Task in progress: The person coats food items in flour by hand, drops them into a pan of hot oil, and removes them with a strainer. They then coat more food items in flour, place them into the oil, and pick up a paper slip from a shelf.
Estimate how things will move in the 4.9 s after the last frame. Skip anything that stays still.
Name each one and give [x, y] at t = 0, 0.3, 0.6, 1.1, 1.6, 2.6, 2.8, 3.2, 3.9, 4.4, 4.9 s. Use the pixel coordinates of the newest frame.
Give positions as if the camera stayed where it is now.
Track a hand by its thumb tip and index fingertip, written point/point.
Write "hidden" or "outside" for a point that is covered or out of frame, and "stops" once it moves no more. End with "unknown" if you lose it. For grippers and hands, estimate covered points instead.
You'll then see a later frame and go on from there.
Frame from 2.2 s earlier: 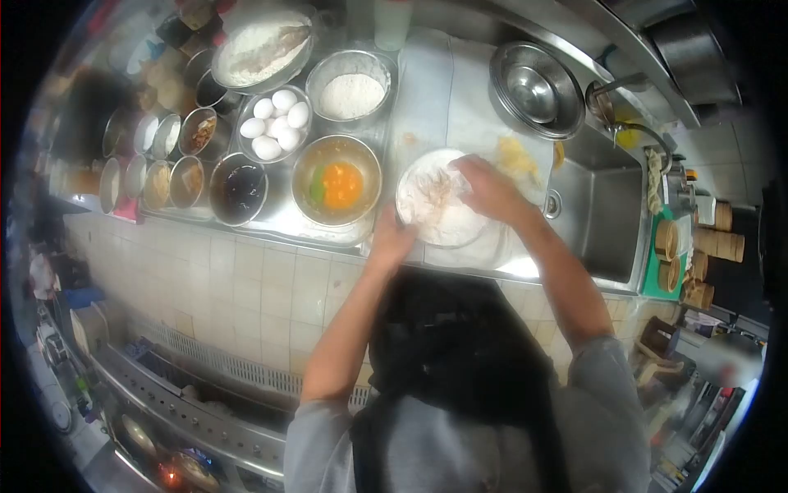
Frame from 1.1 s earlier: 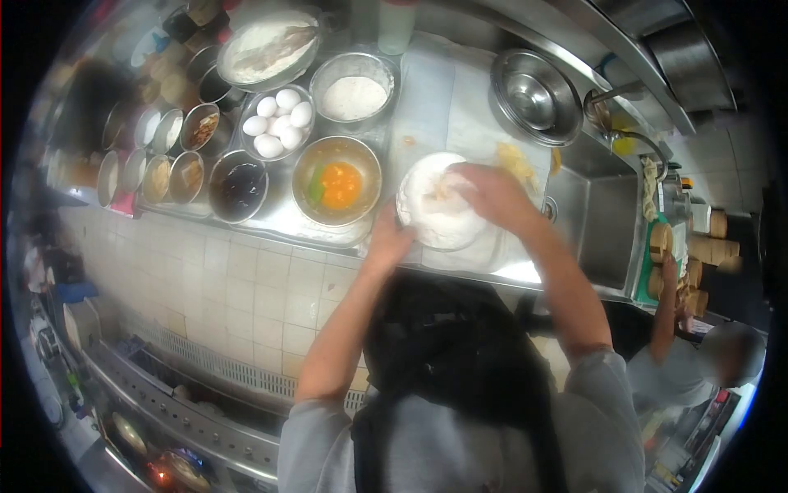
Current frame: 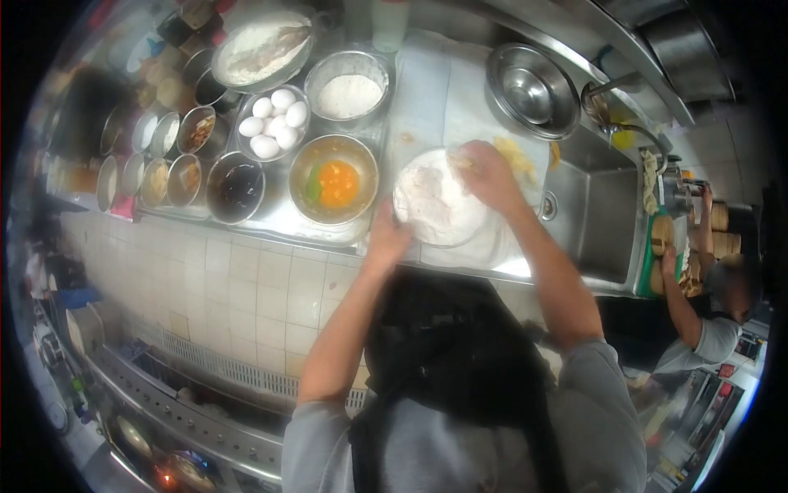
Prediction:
yellow battered food piece: [505, 192] [505, 192] [505, 192] [505, 192] [512, 189] [510, 199] [529, 202] [482, 203] [478, 197] [480, 195] [485, 185]
left hand: [405, 220]/[398, 193] [405, 221]/[398, 194] [408, 225]/[401, 196] [403, 241]/[383, 212] [443, 223]/[435, 199] [513, 180]/[506, 171] [536, 180]/[533, 173] [471, 183]/[479, 176] [460, 184]/[466, 175] [468, 179]/[472, 170] [482, 166]/[484, 159]
right hand: [464, 167]/[462, 149] [455, 204]/[451, 175] [436, 227]/[431, 204] [515, 193]/[514, 171] [532, 195]/[530, 179] [526, 217]/[527, 199] [543, 215]/[547, 193] [511, 208]/[506, 189] [513, 207]/[510, 194] [521, 198]/[518, 185] [521, 189]/[521, 170]

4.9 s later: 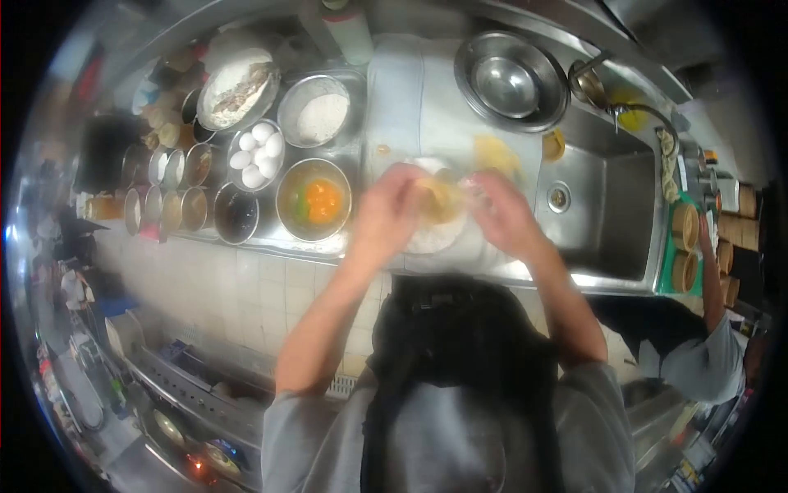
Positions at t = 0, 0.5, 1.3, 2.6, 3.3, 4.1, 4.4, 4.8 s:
yellow-stained paper towel: [496, 155] [505, 144] hidden [584, 354] hidden hidden hidden hidden
left hand: [422, 184]/[426, 176] [341, 272]/[330, 250] [347, 305]/[341, 285] [591, 297]/[597, 276] [581, 291]/[594, 271] [586, 292]/[601, 271] [561, 339]/[569, 312] [454, 453]/[448, 451]
right hand: [471, 202]/[468, 182] [506, 153]/[498, 128] [526, 222]/[520, 203] [590, 358]/[590, 354] [640, 286]/[640, 282] [584, 305]/[586, 297] [580, 334]/[593, 323] [545, 299]/[541, 292]

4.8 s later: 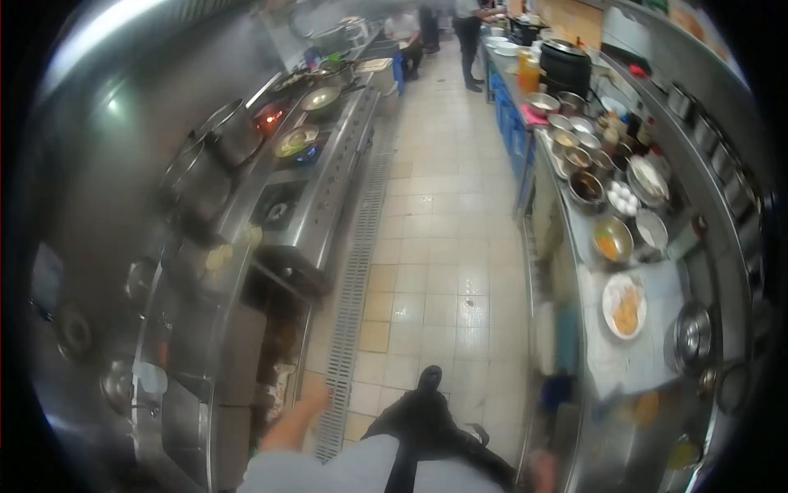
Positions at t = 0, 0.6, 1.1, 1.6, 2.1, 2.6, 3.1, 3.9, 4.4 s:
metal ladle with wooden handle: [308, 136] [308, 136] [308, 136] [308, 136] [297, 122] [296, 103] [266, 148] [275, 150] [275, 150]
left hand: [334, 393]/[332, 387] [338, 316]/[339, 315] [360, 237]/[355, 239] [315, 137]/[320, 151] [316, 123]/[319, 124] [311, 114]/[317, 112] [305, 159]/[296, 165] [314, 141]/[307, 147] [370, 111]/[372, 116]
right hand: [533, 450]/[536, 446] [513, 327]/[521, 325] [519, 246]/[520, 249] [460, 157]/[463, 156] [452, 145]/[455, 147] [432, 132]/[434, 133] [452, 152]/[452, 152] [446, 123]/[449, 126] [438, 101]/[439, 103]

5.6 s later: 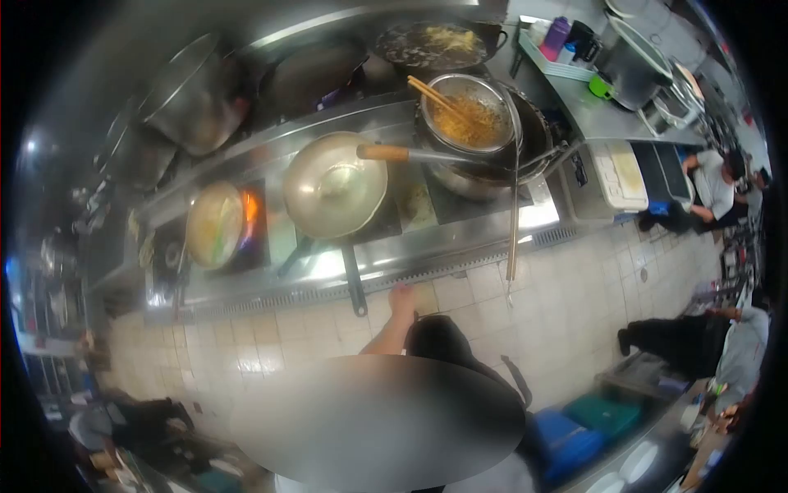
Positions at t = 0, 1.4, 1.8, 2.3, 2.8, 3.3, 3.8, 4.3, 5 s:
mesh strainer with wooden handle: [512, 129] [512, 129] [512, 129] [512, 129] [512, 120] [552, 54] outside [431, 33] [450, 36]
left hand: [410, 282]/[408, 283] [415, 261]/[413, 262] [415, 261]/[414, 262] [417, 265]/[416, 268] [526, 229]/[540, 234] [560, 202]/[555, 199] [413, 64]/[403, 61] [449, 73]/[448, 82] [472, 69]/[474, 73]
right hand: [514, 434]/[518, 428] [569, 390]/[571, 380] [572, 383]/[574, 373] [573, 378]/[574, 367] [554, 364]/[558, 355] [541, 366]/[545, 356] [541, 363]/[545, 356] [531, 364]/[534, 359] [536, 356]/[540, 348]

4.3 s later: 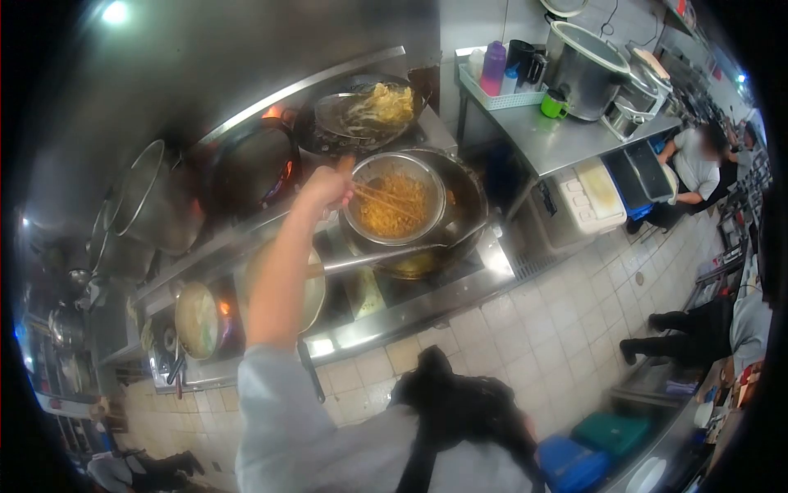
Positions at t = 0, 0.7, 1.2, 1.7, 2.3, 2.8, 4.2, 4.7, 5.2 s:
mesh strainer with wooden handle: [345, 115] [363, 116] [369, 116] [368, 104] [416, 184] [407, 190] stops
left hand: [351, 174]/[351, 185] [372, 165]/[373, 170] [358, 186]/[360, 192] [362, 200]/[362, 207] [421, 355]/[419, 337] [450, 409]/[408, 386] outside outside outside
right hand: [509, 414]/[513, 408] [509, 409]/[514, 400] [513, 409]/[517, 403] [510, 404]/[515, 398] [520, 385]/[524, 376] [530, 405]/[532, 396] [296, 457]/[294, 450] [213, 459]/[212, 455] [201, 481]/[200, 477]

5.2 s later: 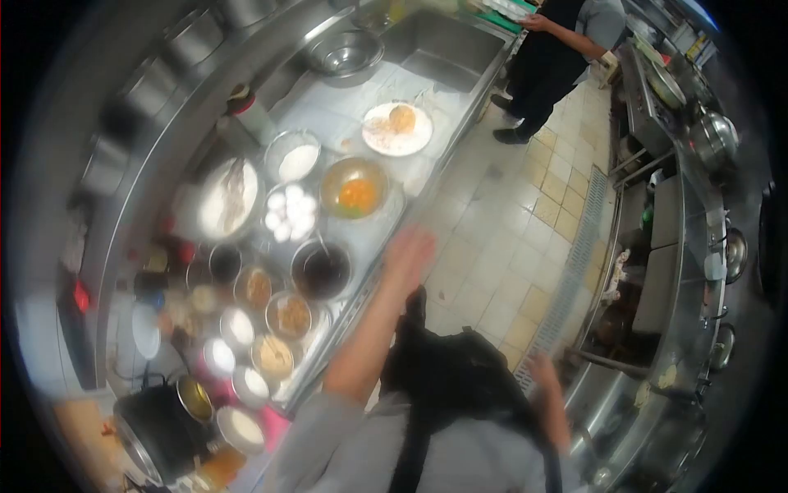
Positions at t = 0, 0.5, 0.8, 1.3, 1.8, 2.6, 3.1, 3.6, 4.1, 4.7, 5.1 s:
white plate of flour: [396, 128] [397, 129] [398, 125] [398, 136] [481, 135] [565, 492] outside outside outside outside outside
flour-coated food piece: [383, 127] [387, 127] [385, 132] [383, 141] [461, 137] [565, 491] outside outside outside outside outside
yellow battered food piece: [403, 118] [401, 119] [398, 115] [399, 124] [480, 119] [576, 485] outside outside outside outside outside
left hand: [415, 227]/[419, 223] [406, 149]/[418, 151] [417, 137]/[414, 141] [371, 122]/[368, 128] [472, 147]/[471, 119] [588, 478]/[579, 478] outside outside outside outside outside
right hand: [529, 359]/[534, 351] [528, 348]/[532, 343] [520, 344]/[524, 339] [528, 365]/[535, 363] [532, 387]/[538, 385] outside outside outside outside outside outside

